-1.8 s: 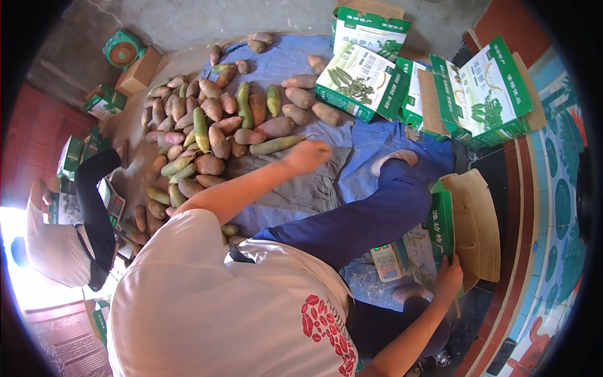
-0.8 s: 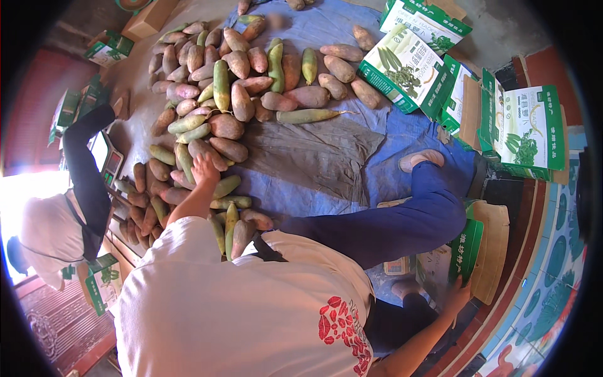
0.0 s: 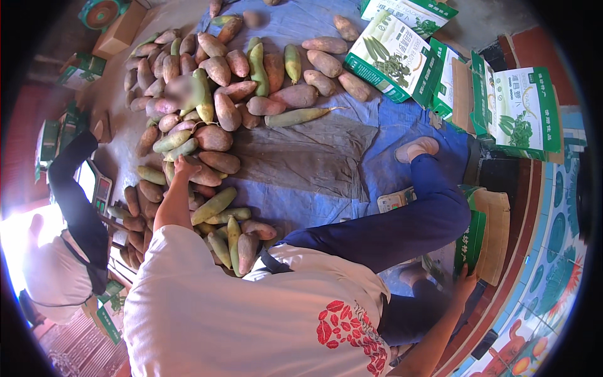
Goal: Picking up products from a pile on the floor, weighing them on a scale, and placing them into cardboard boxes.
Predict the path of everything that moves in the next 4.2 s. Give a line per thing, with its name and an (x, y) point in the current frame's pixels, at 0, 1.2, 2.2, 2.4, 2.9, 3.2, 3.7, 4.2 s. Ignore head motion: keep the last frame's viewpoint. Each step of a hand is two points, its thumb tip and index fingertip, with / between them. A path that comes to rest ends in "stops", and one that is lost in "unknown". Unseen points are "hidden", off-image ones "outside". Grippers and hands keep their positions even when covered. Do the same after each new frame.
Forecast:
open green and white cardboard box: (471, 238) (468, 239) (470, 245) (470, 253) (471, 247) (477, 246) (472, 243) (472, 239)
large reddish sweet potato: (200, 172) (241, 182) (470, 151) (470, 203) (439, 205) (447, 217) (447, 217) hidden
left hand: (202, 168)/(181, 154) (247, 200)/(230, 175) (475, 195)/(488, 157) (479, 238)/(501, 214) (465, 239)/(474, 229) (478, 225)/(482, 221) (334, 140)/(334, 136) (243, 205)/(245, 189)
right hand: (469, 265)/(474, 262) (463, 265)/(466, 263) (446, 276)/(449, 273) (445, 275)/(446, 272) (446, 267)/(444, 264) (452, 265)/(451, 262) (452, 264)/(453, 264) (460, 271)/(464, 270)

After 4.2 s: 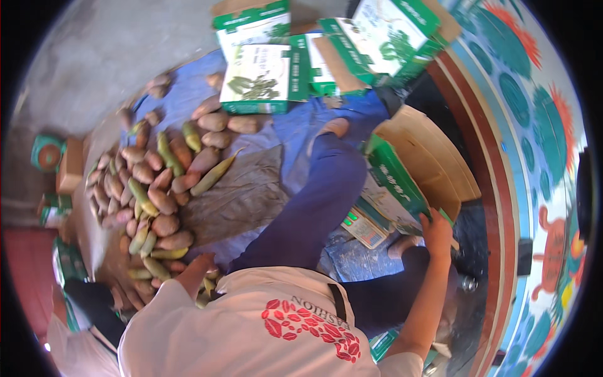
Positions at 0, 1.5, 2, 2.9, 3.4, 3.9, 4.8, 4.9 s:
long brownish sweet potato: hidden (223, 272) (318, 124) (411, 182) hidden hidden hidden hidden
left hand: (217, 268)/(214, 255) (229, 265)/(221, 248) (312, 137)/(290, 106) (405, 174)/(415, 156) (255, 188)/(254, 176) (223, 278)/(218, 271) (239, 286)/(235, 278) (239, 285)/(235, 277)

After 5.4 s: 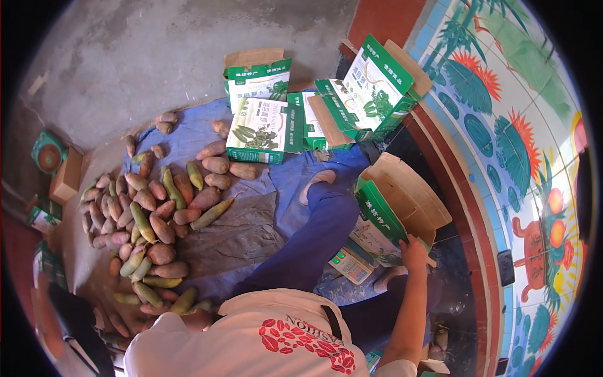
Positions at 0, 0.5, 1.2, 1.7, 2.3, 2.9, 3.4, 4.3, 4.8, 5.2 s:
green radish: hidden (185, 305) (263, 188) (384, 191) hidden hidden hidden hidden hidden hidden
green radish with a thin root: hidden hidden hidden hidden hidden hidden hidden (180, 299) (223, 212) (335, 163)
left hand: (217, 310)/(213, 302) (204, 293)/(201, 283) (251, 203)/(236, 194) (364, 194)/(366, 175) (362, 181)/(367, 170) (207, 283)/(203, 280) (116, 303)/(115, 302) (190, 308)/(190, 302) (221, 218)/(214, 208) (335, 167)/(332, 152)
right hand: (403, 242)/(408, 239) (398, 245)/(402, 241) (394, 249)/(398, 246) (392, 250)/(397, 245) (394, 249)/(399, 246) (399, 245)/(404, 241) (403, 243)/(407, 242) (401, 244)/(405, 243) (397, 247)/(401, 243) (397, 249)/(400, 245)

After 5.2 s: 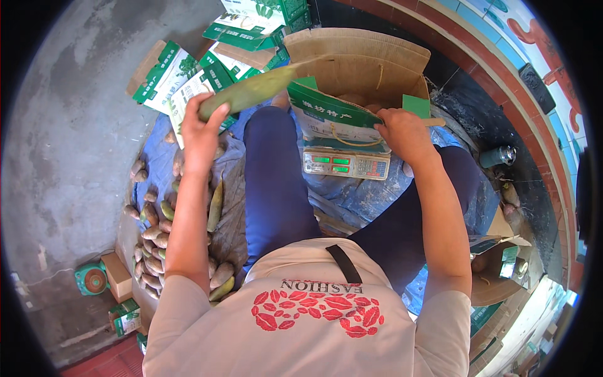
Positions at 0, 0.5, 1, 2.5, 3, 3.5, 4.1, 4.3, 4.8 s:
green radish with a thin root: (248, 92) (362, 93) stops
left hand: (227, 106)/(215, 95) (260, 98)/(255, 82) (243, 245)/(239, 243) (204, 118)/(201, 104) (244, 59)/(240, 43) (266, 51)/(264, 36) (274, 56)/(274, 43) (299, 70)/(300, 57) (322, 109)/(322, 97)
right hand: (382, 127)/(383, 120) (376, 126)/(382, 123) (381, 120)/(385, 115) (380, 285)/(387, 282) (338, 307)/(342, 302) (342, 307)/(347, 303) (342, 312)/(347, 308) (356, 300)/(365, 297) (391, 268)/(407, 266)

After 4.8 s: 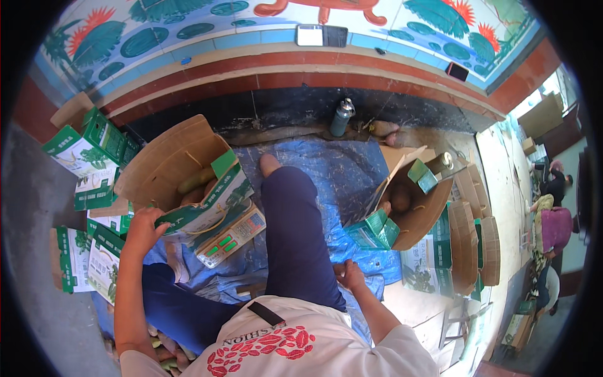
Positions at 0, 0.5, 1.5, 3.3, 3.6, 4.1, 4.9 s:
small brown sweet potato: (339, 270) (335, 170) (208, 200) stops
left hand: (169, 228)/(163, 220) (175, 231)/(167, 227) (185, 240)/(178, 238) stops
right hand: (337, 278)/(349, 264) (335, 183)/(353, 163) (178, 182)/(172, 179) (185, 233)/(165, 238) (189, 235)/(169, 240) (186, 233)/(170, 240) (196, 241)/(188, 251)

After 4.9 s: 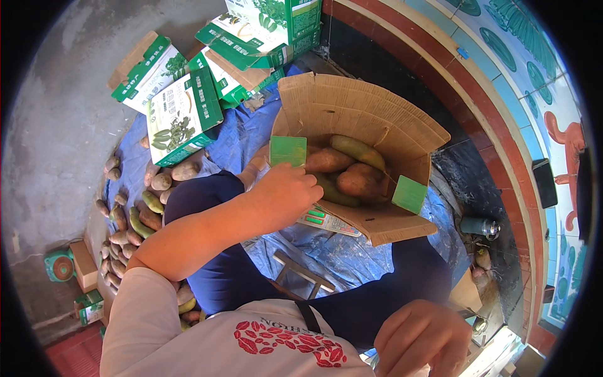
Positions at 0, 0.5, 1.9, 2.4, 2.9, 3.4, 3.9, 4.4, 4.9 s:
open green and white cardboard box: (353, 160) (349, 156) (354, 155) (344, 156) stops
left hand: (307, 206)/(309, 199) (308, 207)/(309, 198) (309, 189)/(306, 181) (201, 184)/(197, 170) (213, 275)/(211, 271) (235, 307)/(233, 301) (253, 301)/(250, 287) (255, 304)/(253, 290) (256, 302)/(255, 291)
right hand: outside (389, 287)/(385, 264) (363, 228)/(368, 211) (368, 219)/(372, 200) (409, 162)/(405, 155) (440, 147)/(439, 146) (457, 159)/(458, 158) (460, 165)/(461, 166) (452, 166)/(455, 166)

